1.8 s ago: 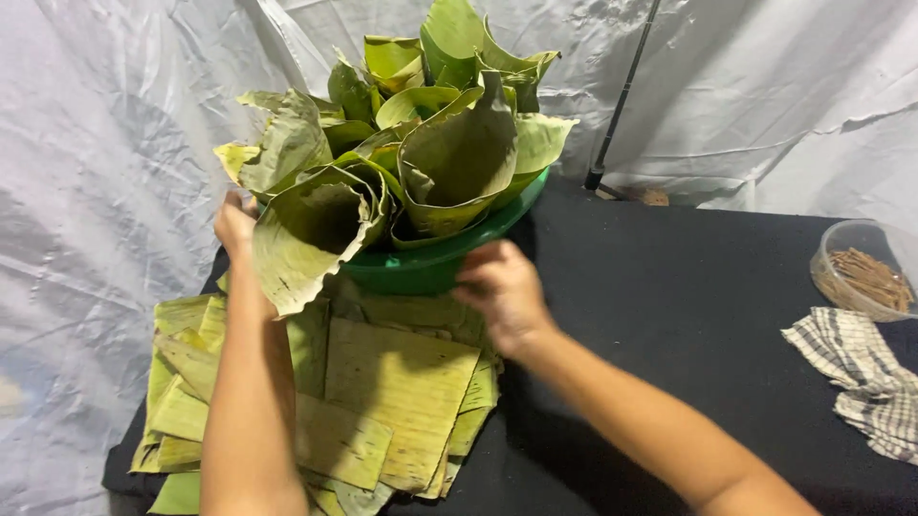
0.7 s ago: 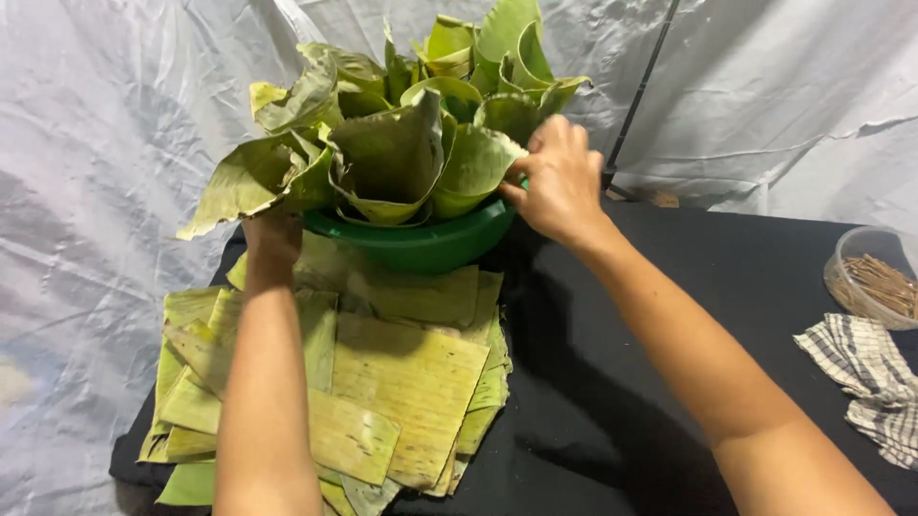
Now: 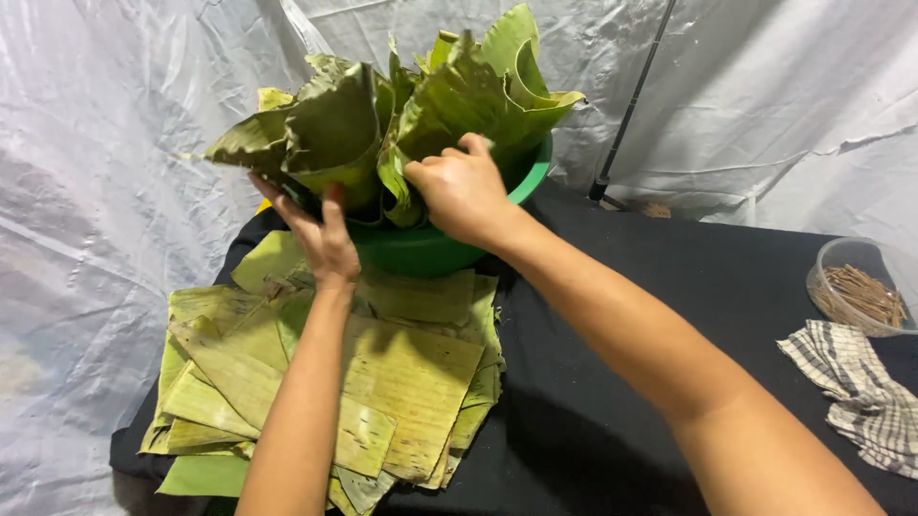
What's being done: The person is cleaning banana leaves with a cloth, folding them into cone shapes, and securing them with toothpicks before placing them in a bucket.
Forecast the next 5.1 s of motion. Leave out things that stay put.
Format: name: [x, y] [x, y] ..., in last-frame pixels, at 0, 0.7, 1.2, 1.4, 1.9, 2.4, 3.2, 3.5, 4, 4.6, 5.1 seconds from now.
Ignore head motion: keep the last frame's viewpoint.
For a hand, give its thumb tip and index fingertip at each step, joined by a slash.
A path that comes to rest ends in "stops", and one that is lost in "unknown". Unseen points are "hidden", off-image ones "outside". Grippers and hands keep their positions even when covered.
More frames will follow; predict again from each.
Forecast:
banana leaf cone: [334, 140] [389, 163] [300, 155] [309, 154] [327, 153] [327, 153] [327, 153] [352, 159] [338, 164] [379, 169] [379, 169]
banana leaf cone: [445, 115] [469, 150] [346, 142] [368, 147] [361, 151] [402, 153] [419, 166] [419, 166] [435, 171] [454, 164] [454, 164]
banana leaf cone: [517, 124] [525, 129] [421, 152] [429, 157] [424, 157] [460, 172] [475, 158] [491, 144] [522, 105] [529, 141] [529, 141]
left hand: [336, 181]/[258, 172] [520, 173]/[513, 167] [393, 196]/[395, 203] [405, 206]/[408, 210] [409, 209]/[409, 220] [475, 225]/[451, 185] [435, 240]/[442, 209] [378, 215]/[357, 177] [363, 214]/[344, 215] [324, 240]/[315, 222] [300, 329]/[286, 315]
right hand: [434, 187]/[419, 181] [554, 130]/[547, 122] [531, 150]/[541, 133] [480, 87]/[475, 96] [485, 116]/[487, 121] [489, 132]/[474, 131] [536, 155]/[531, 114] [542, 128]/[544, 77] [459, 166]/[467, 183] [424, 281]/[405, 261] [415, 336]/[409, 296]

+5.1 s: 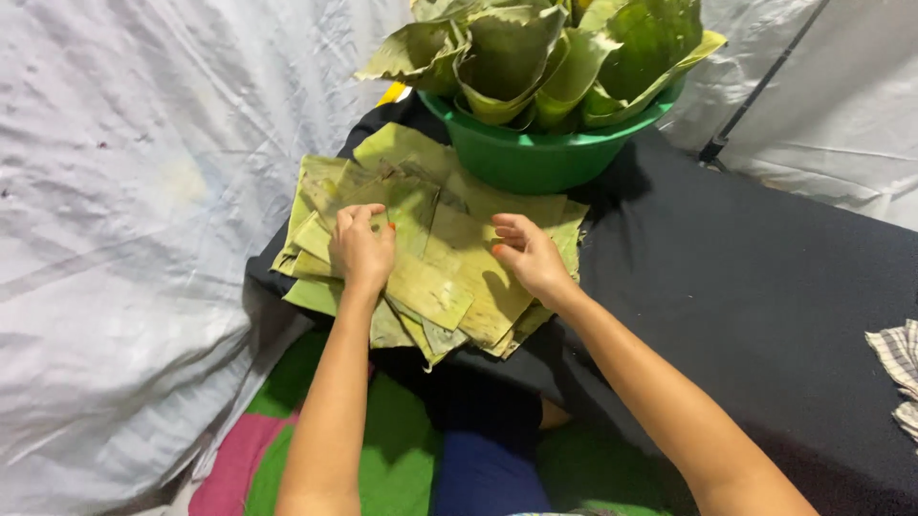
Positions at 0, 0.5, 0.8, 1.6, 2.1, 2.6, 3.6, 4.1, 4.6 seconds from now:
wide banana leaf sheet: [473, 272] [473, 272] [483, 271] [484, 245] [573, 257] [727, 302] [810, 333] [795, 324] [797, 329]
checked white cloth: [898, 365] [898, 365] [898, 365] [898, 365] [898, 365] [898, 365] outside [739, 320] [749, 321]
left hand: [392, 227]/[383, 213] [437, 255]/[406, 232] [392, 234]/[376, 204] [394, 230]/[382, 221] [449, 240]/[442, 223] [591, 283]/[585, 268] [640, 323]/[646, 318] [648, 305]/[638, 271] [649, 308]/[639, 271]
right hand: [492, 252]/[494, 217] [482, 300]/[470, 280] [524, 278]/[540, 229] [581, 233]/[588, 224] [671, 244]/[673, 234] [835, 298]/[835, 289] outside [692, 307]/[688, 276] [688, 314]/[683, 278]

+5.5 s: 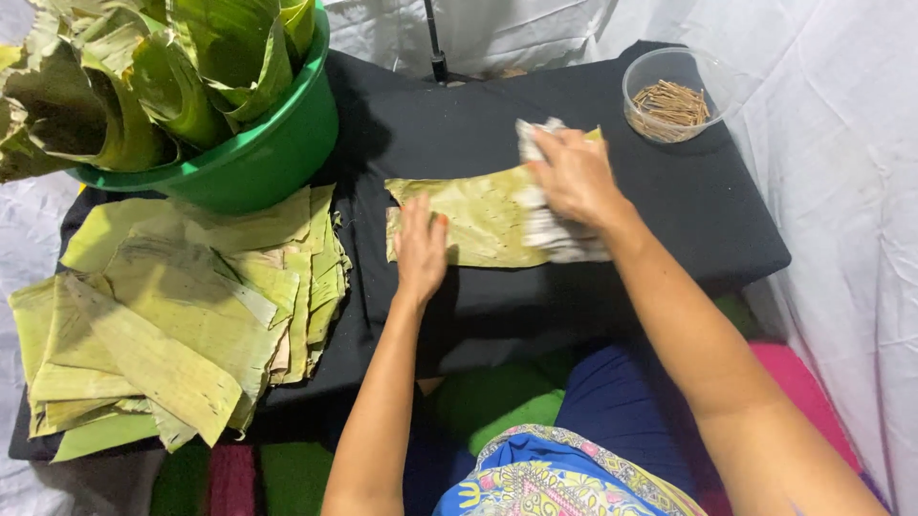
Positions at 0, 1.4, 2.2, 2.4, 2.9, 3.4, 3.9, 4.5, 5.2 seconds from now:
wide banana leaf sheet: [496, 215] [498, 221] [514, 219] [518, 214] [492, 217] [497, 218] [468, 173] [500, 211] [508, 212]
checked white cloth: [556, 198] [417, 230] [466, 239] [459, 240] [576, 196] [666, 195] [666, 195] [666, 195] [573, 141]
left hand: [442, 215]/[426, 192] [460, 228]/[446, 196] [420, 207]/[421, 178] [403, 242]/[409, 211] [396, 239]/[406, 210] [393, 197]/[382, 177] [378, 141]/[397, 114] [375, 252]/[401, 259] [460, 252]/[440, 215]
right hand: [533, 164]/[528, 134] [546, 205]/[552, 177] [553, 181]/[547, 154] [439, 244]/[444, 202] [611, 193]/[578, 178] [574, 184]/[548, 158] [561, 149]/[544, 77] [607, 247]/[578, 218] [620, 109]/[616, 110]

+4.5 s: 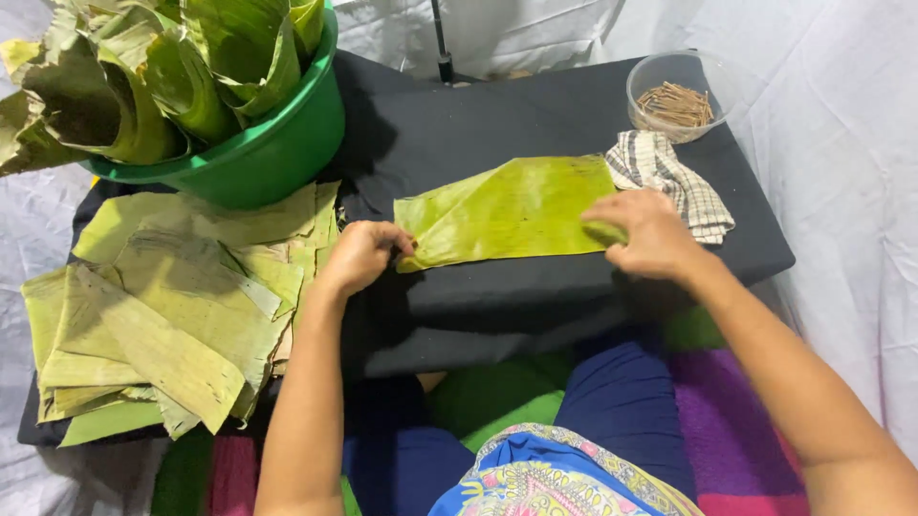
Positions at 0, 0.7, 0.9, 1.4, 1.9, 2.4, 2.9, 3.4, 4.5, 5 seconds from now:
wide banana leaf sheet: [509, 211] [517, 212] [497, 219] [510, 214] [511, 216] [505, 215] [494, 219] [513, 214] [537, 224] [508, 217]
checked white cloth: [671, 183] [584, 137] [506, 206] [556, 194] [561, 199] [531, 207] [497, 203] [447, 210] [483, 196] [557, 198]
left hand: [385, 247]/[410, 255] [468, 250]/[450, 214] [472, 257]/[450, 214] [474, 257]/[450, 212] [473, 256]/[449, 211] [468, 240]/[449, 208] [546, 221]/[541, 192] [495, 222]/[488, 192] [445, 186]/[443, 164] [436, 228]/[433, 206]
right hand: [614, 250]/[586, 220] [631, 113]/[626, 115] [523, 189]/[521, 172] [529, 210]/[532, 181] [524, 219]/[529, 188] [539, 191]/[531, 162] [566, 207]/[579, 175] [564, 208]/[577, 177] [505, 186]/[516, 144] [529, 206]/[512, 179]

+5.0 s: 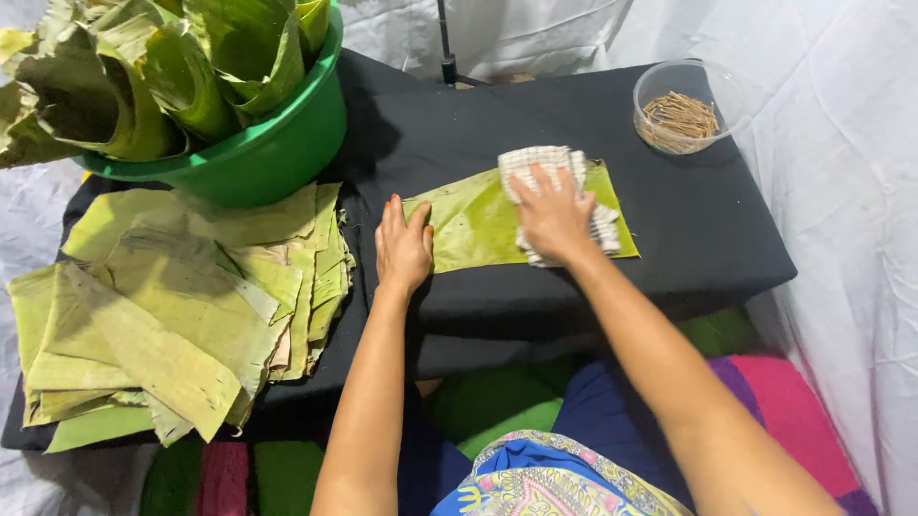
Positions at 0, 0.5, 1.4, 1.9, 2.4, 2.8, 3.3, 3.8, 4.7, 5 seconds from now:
wide banana leaf sheet: [505, 218] [514, 218] [500, 199] [500, 203] [494, 200] [497, 199] [502, 200] [494, 188] [475, 226] [482, 229]
checked white cloth: [556, 201] [670, 199] stops
left hand: [431, 228]/[428, 205] [435, 210]/[429, 198] [439, 261]/[437, 239] [431, 249]/[433, 254] [409, 243]/[412, 254] [426, 256]/[412, 250] [492, 260]/[501, 231] [431, 220]/[439, 222] [418, 214]/[422, 174] [427, 214]/[435, 174]
right hand: [526, 207]/[509, 179] [591, 178]/[581, 153] [598, 213]/[591, 221] [601, 226]/[591, 226] [581, 232]/[588, 233] [578, 234]/[587, 233] [569, 199]/[573, 141] [575, 194]/[585, 167] [527, 183]/[545, 139] [512, 157]/[540, 108]

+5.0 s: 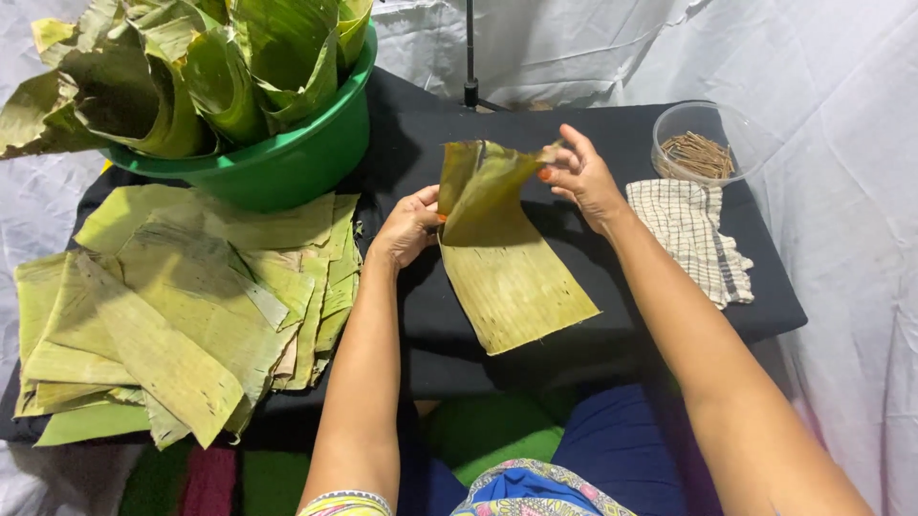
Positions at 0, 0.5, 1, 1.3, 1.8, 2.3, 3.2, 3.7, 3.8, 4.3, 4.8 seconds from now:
wide banana leaf sheet: [499, 244] [509, 232] [515, 249] [517, 252] [521, 255] [516, 260] [517, 262] [523, 234] [522, 237] [531, 250] [522, 228]
left hand: [446, 224]/[456, 185] [464, 222]/[459, 186] [476, 214]/[485, 197] [475, 214]/[495, 201] [471, 210]/[495, 200] [471, 218]/[485, 201] [469, 219]/[469, 206] [455, 204]/[457, 189] [456, 202]/[459, 188] [443, 205]/[461, 188] [447, 222]/[447, 200]
right hand: [536, 175]/[566, 129] [595, 171]/[603, 175] [608, 158]/[592, 185] [585, 180]/[575, 197] [579, 204]/[569, 207] [572, 213]/[569, 204] [571, 255]/[581, 250] [586, 218]/[583, 191] [578, 215]/[561, 205] [586, 222]/[573, 213] [582, 224]/[573, 198]

